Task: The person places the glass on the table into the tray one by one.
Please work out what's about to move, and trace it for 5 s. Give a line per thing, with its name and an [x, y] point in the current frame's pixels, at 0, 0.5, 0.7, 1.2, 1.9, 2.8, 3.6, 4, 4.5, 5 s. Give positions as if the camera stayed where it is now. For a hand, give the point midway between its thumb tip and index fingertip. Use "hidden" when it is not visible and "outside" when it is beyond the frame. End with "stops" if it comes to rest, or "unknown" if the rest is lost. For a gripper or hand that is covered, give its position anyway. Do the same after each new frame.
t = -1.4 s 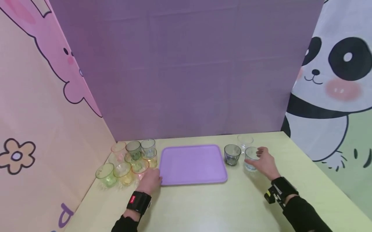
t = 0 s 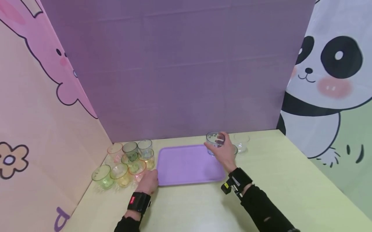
light blue glass: [214, 142] [205, 143] [205, 145] [208, 144] stops
right hand: [213, 138] [205, 139] [205, 141] [208, 142] [208, 140] [210, 137] [211, 133] [223, 133] [230, 139] [232, 145]

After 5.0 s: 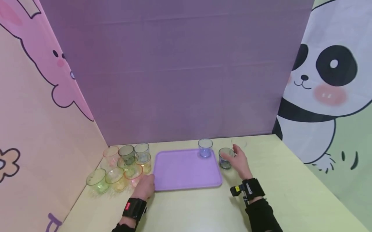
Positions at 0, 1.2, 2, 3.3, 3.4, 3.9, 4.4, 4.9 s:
dark gray glass: [226, 159] [225, 158] [219, 155] [208, 159] stops
right hand: [229, 149] [227, 153] [218, 150] [208, 155] [208, 156] [209, 156] [210, 154] [213, 150]

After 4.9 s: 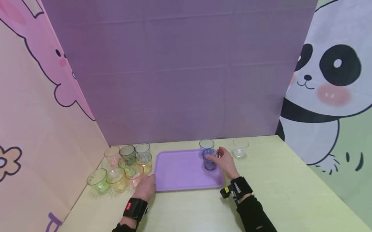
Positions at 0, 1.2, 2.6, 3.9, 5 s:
clear glass: [240, 148] [240, 148] [238, 147] [232, 153] [224, 161]
right hand: [215, 151] [245, 144] [240, 142] [230, 145] [219, 156]

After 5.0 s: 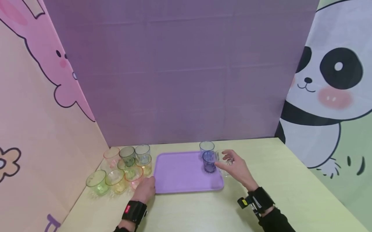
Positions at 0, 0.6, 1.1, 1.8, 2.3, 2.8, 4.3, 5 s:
clear glass: [224, 164] [218, 172] [215, 176] stops
left hand: [154, 186] [155, 186] [154, 187] [154, 186] [154, 186] [154, 186] [144, 168] [140, 172]
right hand: [220, 158] [215, 170] [215, 175] [214, 175] [217, 174] [221, 175] stops

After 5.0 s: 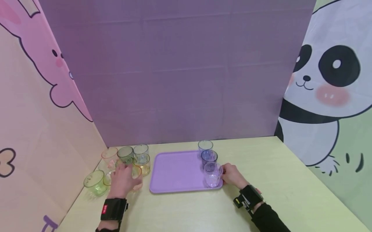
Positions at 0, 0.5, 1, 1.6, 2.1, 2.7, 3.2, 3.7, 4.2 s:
pink glass: [134, 177] [137, 179] [142, 178] [149, 167] [163, 159] [180, 150] [186, 150] [190, 152] [191, 151]
left hand: [138, 172] [140, 176] [145, 174] [148, 160] [166, 155] [184, 145] [189, 146] [191, 149] [191, 149]

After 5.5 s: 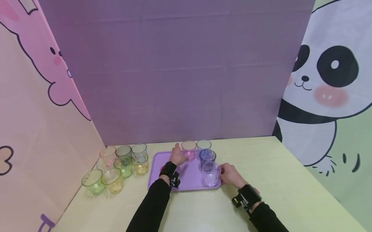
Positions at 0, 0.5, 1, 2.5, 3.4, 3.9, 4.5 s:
amber yellow glass: [141, 164] [141, 164] [141, 164] [142, 161] [148, 157] [158, 155] [177, 159]
left hand: [184, 151] [181, 154] [168, 150] [144, 159] [150, 155] [159, 152] [180, 154]

